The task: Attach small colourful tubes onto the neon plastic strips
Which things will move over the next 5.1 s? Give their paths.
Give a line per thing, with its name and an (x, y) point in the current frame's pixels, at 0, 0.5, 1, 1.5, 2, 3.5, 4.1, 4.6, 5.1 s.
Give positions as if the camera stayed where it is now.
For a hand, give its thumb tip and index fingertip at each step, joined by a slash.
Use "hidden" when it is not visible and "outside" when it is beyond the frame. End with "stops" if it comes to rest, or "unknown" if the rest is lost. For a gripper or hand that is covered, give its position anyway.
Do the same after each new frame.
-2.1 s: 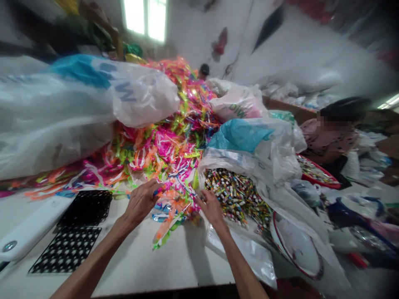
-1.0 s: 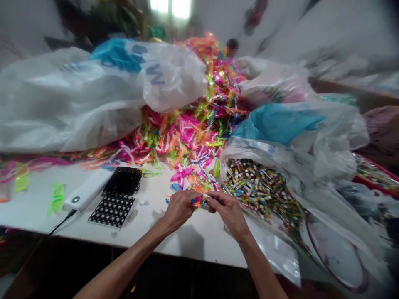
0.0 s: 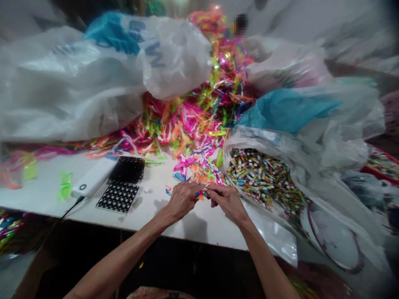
blue plastic strip: (198, 194) (199, 196) (200, 189) (202, 180) (194, 171) (199, 195) (185, 168) (198, 190) (195, 193)
small colourful tube: (205, 191) (207, 191) (209, 186) (216, 180) hidden hidden hidden hidden hidden
small colourful tube: hidden hidden hidden hidden (241, 170) (206, 194) hidden hidden hidden
small colourful tube: hidden hidden hidden hidden hidden hidden (241, 180) (220, 185) (211, 192)
left hand: (194, 196)/(205, 189) (194, 198)/(207, 193) (198, 192)/(205, 194) (197, 182)/(207, 180) (199, 175)/(199, 171) (198, 200)/(204, 196) (189, 170)/(191, 167) (208, 196)/(204, 196) (207, 196)/(206, 204)
right hand: (208, 191)/(205, 196) (207, 194)/(209, 196) (209, 190)/(209, 190) (221, 180)/(218, 180) (239, 177)/(236, 174) (209, 197)/(206, 194) (240, 182)/(236, 178) (222, 183)/(221, 184) (216, 191)/(210, 189)

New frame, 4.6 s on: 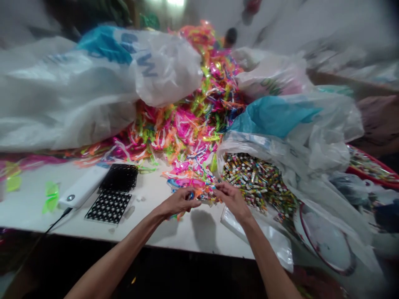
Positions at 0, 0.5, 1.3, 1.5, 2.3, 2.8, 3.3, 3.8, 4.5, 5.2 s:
blue plastic strip: (191, 196) (188, 199) (190, 208) (191, 211) (190, 197) (194, 205) (194, 210) (193, 209) (196, 213) (183, 215)
small colourful tube: (213, 190) (203, 198) (203, 212) (203, 215) hidden hidden hidden hidden hidden hidden
small colourful tube: hidden hidden hidden hidden (228, 183) (199, 204) (200, 207) (200, 207) (200, 213) (200, 211)
left hand: (201, 203)/(197, 202) (200, 202)/(199, 210) (203, 211)/(201, 223) (205, 218)/(200, 228) (193, 198)/(197, 204) (200, 212)/(197, 178) (202, 219)/(201, 179) (201, 220)/(207, 180) (204, 226)/(209, 184) (200, 184)/(197, 184)
right hand: (216, 189)/(214, 189) (209, 197)/(203, 194) (206, 213)/(200, 209) (205, 220)/(199, 215) (226, 185)/(225, 186) (204, 201)/(201, 201) (204, 209)/(201, 206) (206, 210)/(203, 207) (203, 215)/(200, 212) (186, 213)/(185, 210)

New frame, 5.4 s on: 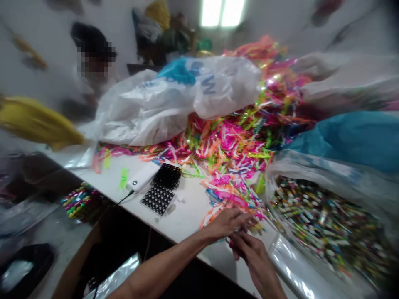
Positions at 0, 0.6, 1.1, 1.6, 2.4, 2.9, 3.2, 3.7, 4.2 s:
blue plastic strip: (229, 239) (240, 230) (238, 237) (234, 237) hidden hidden hidden hidden hidden
pink plastic strip: hidden hidden hidden hidden hidden hidden hidden (206, 201) (215, 220)
bunch of neon strips with tubes: (231, 199) (231, 199) (231, 199) (231, 199) (231, 207) (233, 204) (236, 185) (239, 190) (239, 190)
left hand: (251, 221)/(250, 226) (242, 235)/(244, 239) (237, 243)/(242, 247) (241, 243)/(236, 249) (233, 185)/(237, 180) (217, 174)/(218, 173) (216, 161)/(217, 162) (215, 192)/(212, 190) (233, 220)/(228, 222)
right hand: (229, 234)/(228, 243) (252, 232)/(246, 228) (250, 238)/(245, 234) (245, 244)/(241, 241) (245, 219)/(248, 205) (233, 219)/(236, 211) (238, 197)/(242, 194) (239, 202)/(242, 193) (230, 217)/(225, 212)

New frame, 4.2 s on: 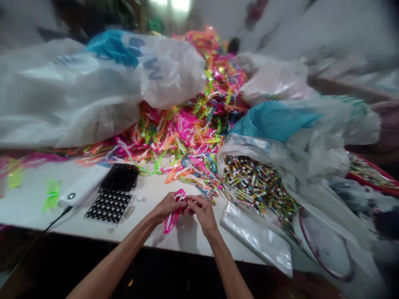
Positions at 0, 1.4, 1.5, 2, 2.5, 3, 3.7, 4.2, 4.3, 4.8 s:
pink plastic strip: (175, 208) (178, 212) (179, 213) (180, 214) (185, 217) (193, 187) (187, 214) (184, 217) (184, 218) (191, 204)
small colourful tube: (188, 201) (202, 205) (202, 206) (204, 210) (203, 220) hidden hidden hidden hidden hidden
left hand: (191, 203)/(188, 206) (195, 210)/(194, 212) (196, 211)/(195, 213) (197, 214)/(197, 215) (201, 223)/(198, 223) (194, 188)/(194, 191) (205, 210)/(203, 214) (202, 215)/(203, 218) (202, 212)/(200, 222) (203, 202)/(200, 208)
right hand: (189, 201)/(185, 198) (206, 206)/(202, 204) (207, 208)/(203, 205) (208, 212)/(206, 207) (204, 225)/(201, 228) (216, 198)/(215, 194) (211, 204)/(212, 199) (211, 207)/(211, 203) (210, 208)/(211, 205) (210, 202)/(209, 195)

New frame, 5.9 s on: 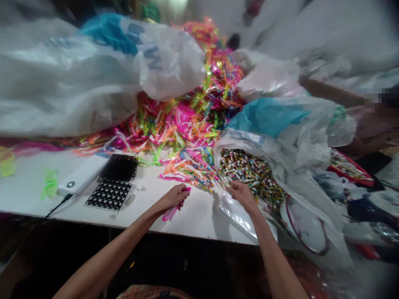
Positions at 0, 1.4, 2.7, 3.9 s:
pink plastic strip: (176, 203) (183, 204) (175, 185) hidden
small colourful tube: (227, 187) (203, 197) hidden hidden
left hand: (192, 192)/(188, 195) (195, 198)/(198, 204) (174, 167)/(172, 160) (189, 175)/(189, 178)
right hand: (227, 187)/(227, 188) (210, 196)/(205, 192) (193, 194)/(190, 190) (240, 188)/(238, 188)

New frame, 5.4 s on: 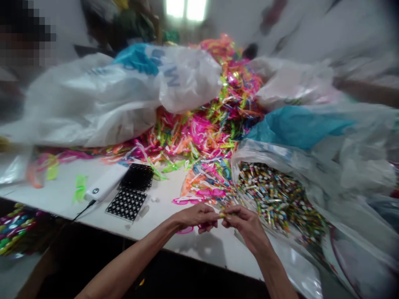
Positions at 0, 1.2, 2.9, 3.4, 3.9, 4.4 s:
pink plastic strip: (196, 226) (188, 200) stops
green plastic strip: hidden (186, 167) (199, 219) hidden hidden hidden
small colourful tube: hidden (251, 187) (214, 206) hidden hidden hidden
small colourful tube: hidden hidden hidden (248, 187) (246, 185) (214, 208)
left hand: (222, 216)/(217, 228) (184, 170)/(181, 174) (216, 213)/(214, 223) (218, 194)/(218, 184) (161, 178)/(167, 176) (179, 178)/(181, 177)
right hand: (226, 214)/(225, 212) (251, 192)/(249, 190) (217, 207)/(216, 208) (243, 185)/(243, 186) (244, 185)/(246, 186) (216, 213)/(215, 209)

